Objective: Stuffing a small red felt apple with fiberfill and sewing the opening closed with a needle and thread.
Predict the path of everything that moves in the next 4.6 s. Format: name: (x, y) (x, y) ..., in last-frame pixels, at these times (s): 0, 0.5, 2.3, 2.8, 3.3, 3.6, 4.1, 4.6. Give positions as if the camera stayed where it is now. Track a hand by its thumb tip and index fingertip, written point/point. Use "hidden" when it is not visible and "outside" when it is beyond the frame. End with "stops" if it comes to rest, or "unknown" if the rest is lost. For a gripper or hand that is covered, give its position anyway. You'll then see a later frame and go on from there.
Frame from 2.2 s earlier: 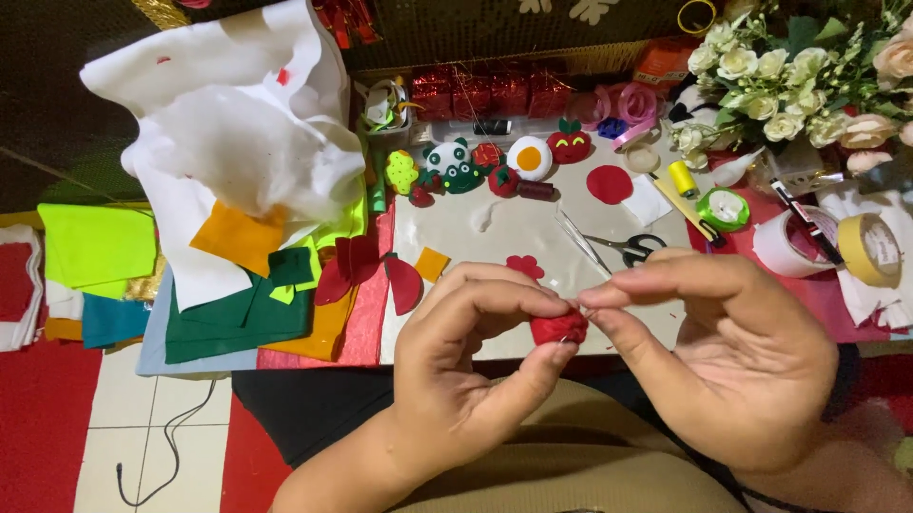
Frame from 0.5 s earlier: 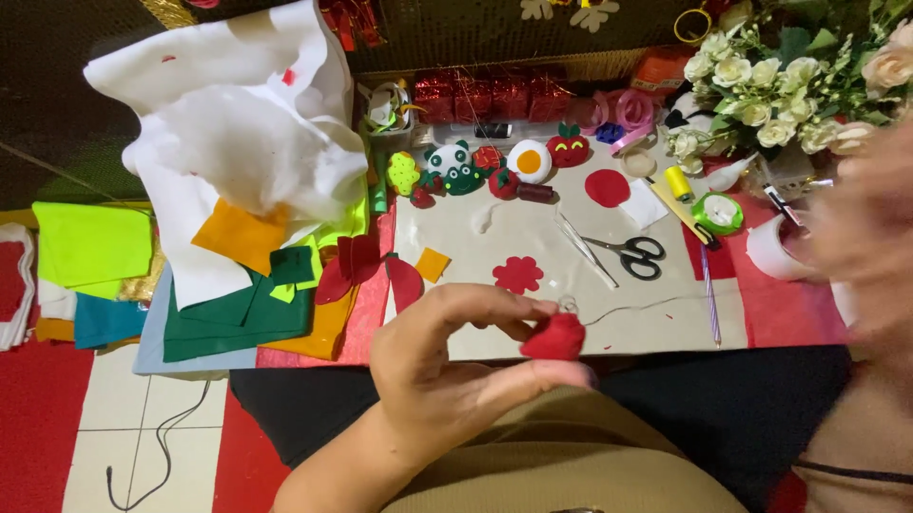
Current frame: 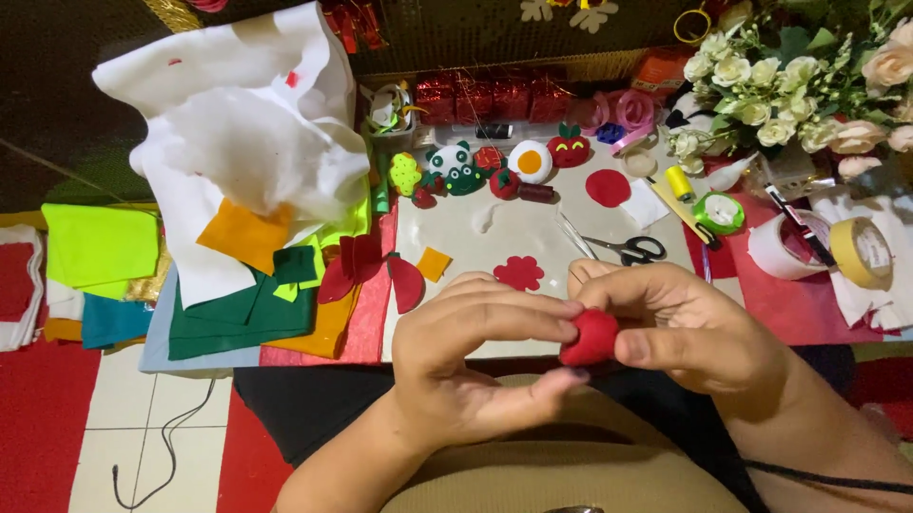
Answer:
small red felt apple: (589, 338) (581, 313) (500, 330) (497, 337) (551, 317) (576, 343) (568, 328) (564, 330)
sewing needle with dark thread: hidden hidden hidden hidden hidden (640, 353) (631, 351) (620, 324)
left hand: (589, 381)/(566, 330) (570, 350)/(551, 298) (494, 316)/(510, 309) (493, 323)/(514, 318) (533, 327)/(559, 291) (554, 355)/(570, 316) (569, 365)/(566, 309) (571, 361)/(566, 307)
right hand: (619, 344)/(585, 355) (604, 330)/(577, 331) unknown

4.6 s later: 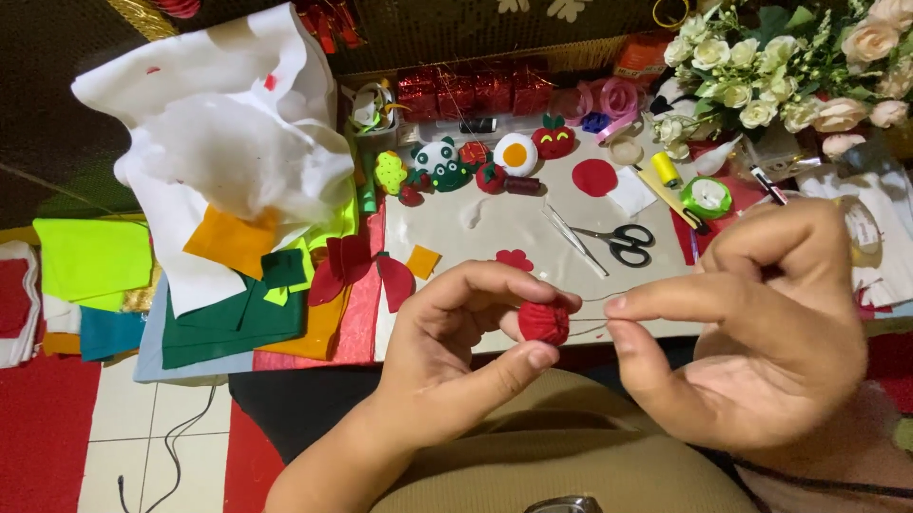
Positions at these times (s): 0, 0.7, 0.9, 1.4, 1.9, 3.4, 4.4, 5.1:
small red felt apple: (544, 322) (534, 332) (534, 342) (536, 357) (529, 363) (526, 363) (522, 350) (523, 337)
sewing needle with dark thread: (599, 313) (626, 308) (616, 297) (567, 343) (564, 356) (552, 353) (553, 345) (556, 339)
left hand: (551, 353)/(545, 299) (537, 359)/(535, 316) (547, 374)/(533, 318) (548, 397)/(534, 332) (550, 403)/(524, 343) (534, 405)/(519, 337) (538, 389)/(520, 349) (535, 368)/(518, 329)
right hand: (616, 305)/(624, 292) (647, 353)/(685, 309) (658, 321)/(662, 287) (606, 357)/(585, 330) (594, 356)/(584, 338) (564, 343)/(560, 344) (561, 357)/(565, 332) (573, 334)/(574, 324)

